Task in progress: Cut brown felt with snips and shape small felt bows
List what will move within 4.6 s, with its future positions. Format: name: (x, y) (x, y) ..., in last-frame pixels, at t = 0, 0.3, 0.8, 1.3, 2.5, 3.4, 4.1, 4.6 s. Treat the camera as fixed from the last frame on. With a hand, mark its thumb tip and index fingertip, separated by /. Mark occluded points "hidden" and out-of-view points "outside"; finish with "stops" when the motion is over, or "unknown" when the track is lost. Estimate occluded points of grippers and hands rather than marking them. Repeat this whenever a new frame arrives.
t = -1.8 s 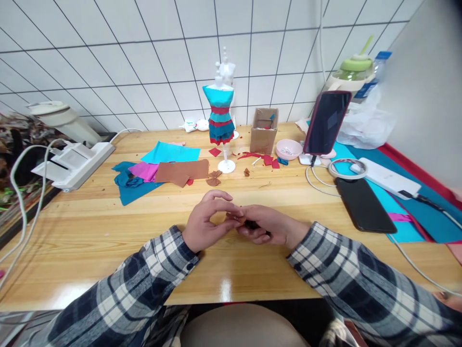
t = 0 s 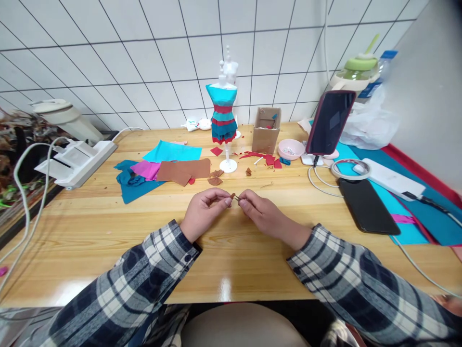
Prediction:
small black-handled thread snips: (238, 199) (238, 200) (238, 200) (239, 200) hidden (249, 199) (253, 194) (260, 192)
small brown felt bow piece: (233, 196) (233, 196) (234, 196) (236, 200) (235, 202) (237, 203) (239, 200) (239, 208)
left hand: (233, 200)/(231, 199) (234, 201)/(231, 200) (234, 200)/(230, 202) (236, 204)/(233, 205) (236, 204)/(234, 204) (239, 206)/(236, 192) (235, 203)/(237, 202) (234, 210)/(233, 210)
right hand: (240, 202)/(241, 207) (239, 203)/(240, 208) (240, 203)/(243, 211) (238, 205)/(241, 211) (236, 203)/(242, 213) (238, 205)/(241, 208) (242, 198)/(247, 202) (254, 197)/(254, 192)

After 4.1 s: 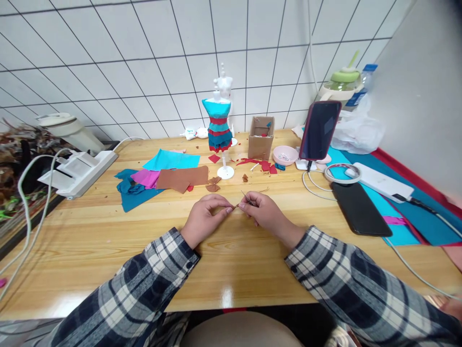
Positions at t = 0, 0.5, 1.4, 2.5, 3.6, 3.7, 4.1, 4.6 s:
small black-handled thread snips: (249, 200) (256, 198) (257, 207) (257, 207) (257, 207) (257, 207) (257, 207) hidden
small brown felt bow piece: (236, 206) (233, 213) (230, 217) (230, 216) (231, 221) stops
small red felt strip: (246, 161) (246, 161) (246, 161) (246, 161) (245, 166) (246, 167) (249, 166) (228, 188)
left hand: (233, 209)/(234, 209) (232, 216)/(231, 216) (231, 217)/(234, 219) (231, 211)/(233, 212) (230, 209)/(232, 211) (230, 208)/(232, 210) (228, 206)/(229, 208) (224, 198)/(231, 203)
right hand: (239, 204)/(244, 208) (251, 203)/(251, 198) (268, 164)/(271, 164) (249, 164)/(251, 165) (253, 168)/(252, 168) (253, 168)/(254, 169) (259, 162)/(258, 163) (236, 195)/(234, 192)

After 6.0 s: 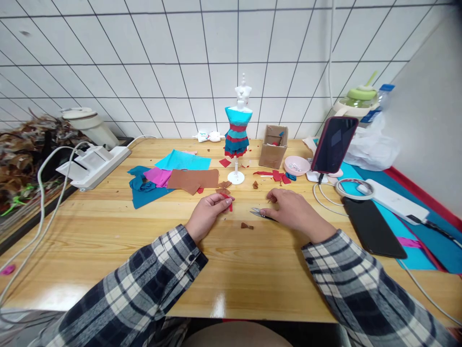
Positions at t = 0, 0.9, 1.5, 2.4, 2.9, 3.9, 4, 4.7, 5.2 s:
small black-handled thread snips: (261, 213) (255, 205) (242, 209) stops
left hand: (233, 200)/(234, 201) (233, 200)/(233, 193) (235, 202)/(232, 192) (239, 204)/(234, 190) (238, 204)/(233, 189) (237, 204)/(233, 190) (237, 204)/(233, 190) (242, 205)/(231, 188) (241, 205)/(230, 187)
right hand: (262, 210)/(269, 203) (251, 212)/(249, 208) (245, 209)/(239, 219) (240, 218)/(241, 224) (240, 216)/(243, 226) (241, 215)/(246, 226) (241, 214)/(245, 226) (241, 214)/(241, 224) (241, 213)/(242, 223)

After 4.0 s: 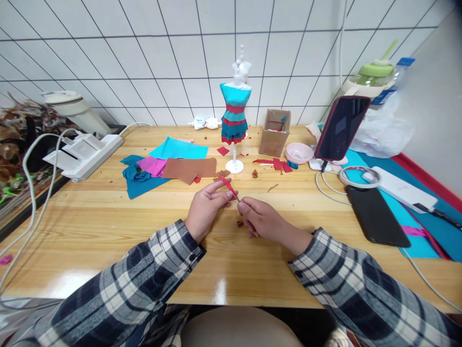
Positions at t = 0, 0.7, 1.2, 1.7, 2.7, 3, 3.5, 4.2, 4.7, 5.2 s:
small black-handled thread snips: (240, 200) (239, 199) (239, 198) (239, 199) (259, 193) (256, 194) (258, 195) (256, 197) (258, 195) (258, 183)
small red felt strip: (229, 186) (231, 187) (231, 187) (229, 195) (241, 204) (240, 203) (241, 203) (239, 201) stops
left hand: (234, 193)/(230, 179) (239, 194)/(228, 177) (238, 195)/(227, 175) (238, 196)/(228, 175) (244, 205)/(232, 175) (242, 205)/(230, 173) (243, 207)/(237, 182) (244, 209)/(237, 182) (246, 206)/(243, 206) (241, 201)/(238, 203)
right hand: (238, 204)/(243, 216) (238, 204)/(238, 213) (238, 202)/(239, 213) (237, 204)/(239, 212) (245, 198)/(245, 195) (243, 199)/(243, 203) (245, 201)/(245, 204) (243, 205)/(242, 204) (245, 203)/(245, 203) (252, 190)/(251, 194)

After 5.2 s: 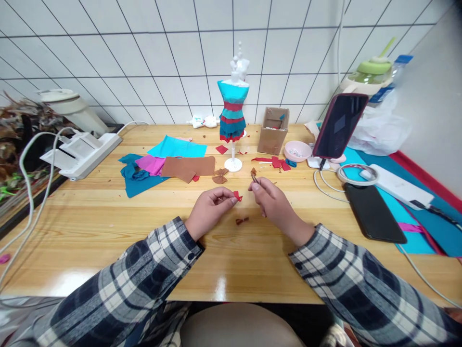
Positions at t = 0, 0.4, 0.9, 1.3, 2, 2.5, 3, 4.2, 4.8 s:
small black-handled thread snips: (256, 181) (254, 195) (257, 194) (257, 193) (254, 195) (238, 198) stops
small red felt strip: (238, 196) (236, 193) (239, 194) (239, 197) (237, 193) (229, 188) (231, 190) stops
left hand: (239, 199)/(237, 201) (238, 198)/(235, 200) (242, 201)/(240, 199) (243, 204)/(239, 205) (239, 200)/(237, 200) (231, 187)/(230, 192) (233, 191)/(233, 193) (233, 192)/(234, 192) (235, 194)/(237, 194)
right hand: (250, 188)/(249, 192) (240, 203)/(241, 199) (243, 202)/(244, 201) (242, 202)/(243, 201) (240, 204)/(242, 204) (240, 200)/(239, 213) (238, 202)/(243, 216) (237, 203)/(240, 212) (236, 201)/(238, 210)

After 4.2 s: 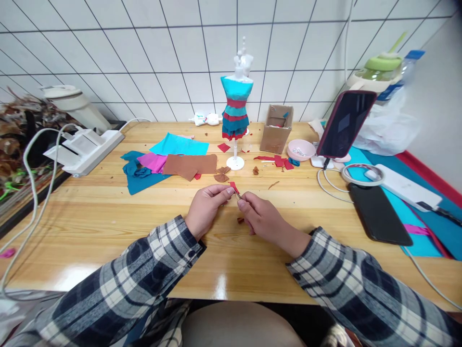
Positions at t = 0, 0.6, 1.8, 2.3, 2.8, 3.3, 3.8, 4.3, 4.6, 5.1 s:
left hand: (235, 191)/(236, 191) (237, 193)/(238, 193) (237, 192)/(235, 194) (229, 189)/(229, 191) (237, 195)/(234, 198) (241, 197)/(237, 199) (241, 197)/(239, 198) (231, 191)/(237, 190) stops

